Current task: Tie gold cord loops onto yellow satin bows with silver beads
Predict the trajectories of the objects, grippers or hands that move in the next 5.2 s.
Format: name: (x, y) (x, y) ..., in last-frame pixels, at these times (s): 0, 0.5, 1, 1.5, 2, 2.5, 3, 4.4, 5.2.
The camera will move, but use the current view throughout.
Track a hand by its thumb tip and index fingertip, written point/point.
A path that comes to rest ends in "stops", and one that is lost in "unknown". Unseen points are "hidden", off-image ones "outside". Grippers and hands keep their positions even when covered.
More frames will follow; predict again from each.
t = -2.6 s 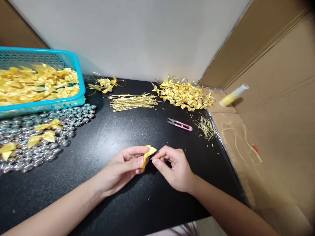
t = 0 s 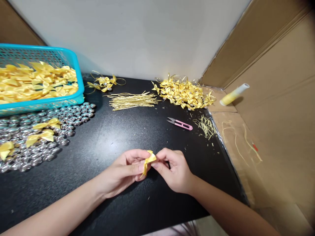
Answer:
yellow satin bow: (148, 161) (147, 159) (147, 162) (147, 163) (148, 161) (149, 156) (150, 156) (139, 154) (142, 151)
gold cord loop: hidden hidden hidden hidden hidden (156, 169) (154, 168) (153, 148) (148, 157)
left hand: (145, 168)/(149, 160) (142, 163)/(149, 158) (145, 167)/(148, 160) (148, 169)/(149, 163) (148, 165)/(150, 157) (149, 161)/(149, 153) (152, 157)/(155, 149) (94, 140)/(100, 135) (129, 149)/(132, 148)
right hand: (151, 164)/(155, 170) (149, 163)/(152, 169) (150, 165)/(155, 170) (150, 167)/(153, 171) (149, 163)/(152, 168) (150, 156)/(150, 162) (149, 153)/(147, 158) (168, 147)/(170, 148) (147, 162)/(146, 147)

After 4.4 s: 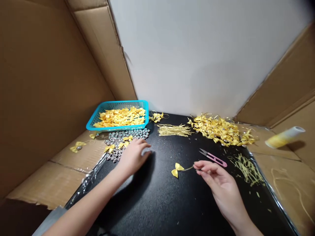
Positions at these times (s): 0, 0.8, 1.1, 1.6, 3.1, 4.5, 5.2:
yellow satin bow: (177, 170) (179, 169) (182, 168) (182, 168) (183, 171) (197, 185) (207, 182)
gold cord loop: (188, 168) (183, 176) (185, 174) (185, 175) (190, 181) hidden hidden
silver bead: hidden (170, 162) (181, 170) (181, 170) hidden (200, 176) (209, 175)
left hand: (149, 152)/(152, 150) (170, 164)/(171, 166) (182, 173)/(182, 176) (182, 173)/(181, 175) (189, 172)/(189, 175) (186, 179)/(186, 179) (199, 173)/(190, 178)
right hand: (201, 171)/(202, 174) (182, 179)/(182, 167) (185, 180)/(186, 166) (185, 181)/(189, 169) (188, 175)/(187, 177) (213, 172)/(211, 173) (222, 169)/(221, 170)

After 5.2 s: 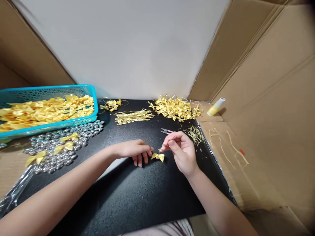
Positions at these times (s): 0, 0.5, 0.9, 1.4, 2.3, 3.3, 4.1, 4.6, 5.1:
yellow satin bow: (158, 157) (161, 152) (154, 152) (141, 148) (146, 149) (145, 150) (148, 152) stops
gold cord loop: hidden hidden (163, 152) (150, 155) hidden hidden (148, 156) stops
silver bead: (159, 150) (165, 146) (153, 151) (139, 156) (148, 158) hidden hidden hidden hidden
left hand: (157, 151)/(152, 159) (161, 152)/(159, 159) (152, 153)/(152, 157) (142, 147)/(141, 149) (145, 148)/(147, 155) (145, 151)/(143, 153) (145, 156)/(144, 158) (143, 156)/(143, 158) (141, 156)/(142, 159)
right hand: (169, 141)/(169, 142) (177, 138)/(177, 139) (177, 139)/(177, 139) (163, 145)/(163, 147) (151, 148)/(151, 150) (152, 154)/(151, 157) (149, 160)/(155, 160) stops

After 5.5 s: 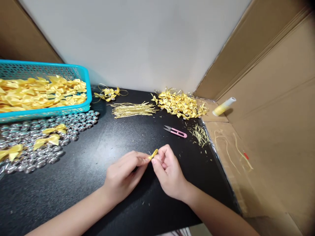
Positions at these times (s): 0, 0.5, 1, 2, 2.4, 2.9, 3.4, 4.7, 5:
gold cord loop: (150, 154) (151, 156) (151, 158) (151, 159) (151, 158) (151, 159) (151, 158) (148, 161) (147, 150)
left hand: (146, 163)/(150, 168) (145, 163)/(147, 164) (144, 159)/(144, 162) (143, 160)/(144, 164) (144, 161)/(145, 163) (143, 161)/(144, 164) (144, 161)/(145, 164) (140, 159)/(142, 161) (142, 161)/(146, 163)
right hand: (153, 161)/(160, 162) (152, 163)/(158, 164) (152, 166)/(159, 165) (153, 165)/(161, 165) (153, 166)/(161, 166) (152, 165)/(160, 166) (153, 164)/(161, 164) (153, 163)/(155, 142) (149, 163)/(151, 159)

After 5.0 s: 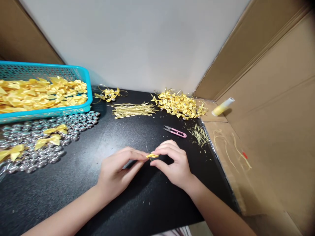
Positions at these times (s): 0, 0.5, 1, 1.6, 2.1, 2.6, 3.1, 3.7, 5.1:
yellow satin bow: (152, 156) (148, 160) (159, 144) (158, 143) (157, 146) (152, 140) (152, 139) (160, 153) (156, 152)
gold cord loop: (147, 149) (155, 137) (162, 125) (162, 124) (162, 125) (152, 128) (150, 133) (161, 132) (158, 134)
silver bead: hidden hidden hidden (163, 147) (161, 150) (155, 144) (148, 142) (156, 153) hidden
left hand: (142, 160)/(146, 163) (146, 159)/(151, 162) (156, 145)/(156, 144) (159, 143)/(154, 144) (158, 149)/(159, 143) (153, 143)/(153, 139) (151, 141)/(152, 138) (160, 153)/(161, 155) (158, 156)/(157, 157)
right hand: (149, 162)/(152, 158) (150, 157)/(151, 158) (167, 92)/(171, 94) (168, 98)/(170, 99) (167, 101)/(168, 101) (153, 144)/(152, 125) (153, 136)/(154, 127) (163, 107)/(163, 106) (162, 108)/(161, 107)

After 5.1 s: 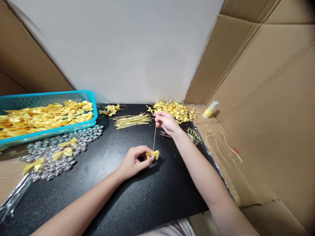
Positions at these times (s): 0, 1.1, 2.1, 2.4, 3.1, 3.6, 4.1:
yellow satin bow: (153, 155) (143, 142) (154, 162) (155, 163) (153, 167) stops
gold cord loop: (155, 138) (152, 130) (151, 146) stops
left hand: (154, 158)/(154, 159) (143, 146)/(144, 144) (154, 177)/(156, 166) (155, 175)/(155, 171) (154, 168)/(156, 167) (145, 158)/(148, 159) (129, 137)/(126, 138)
right hand: (155, 116)/(154, 116) (159, 114)/(159, 112) (151, 128)/(149, 130) (151, 130)/(149, 132) (142, 122)/(144, 122) (139, 106)/(142, 104) (148, 121)/(142, 122)

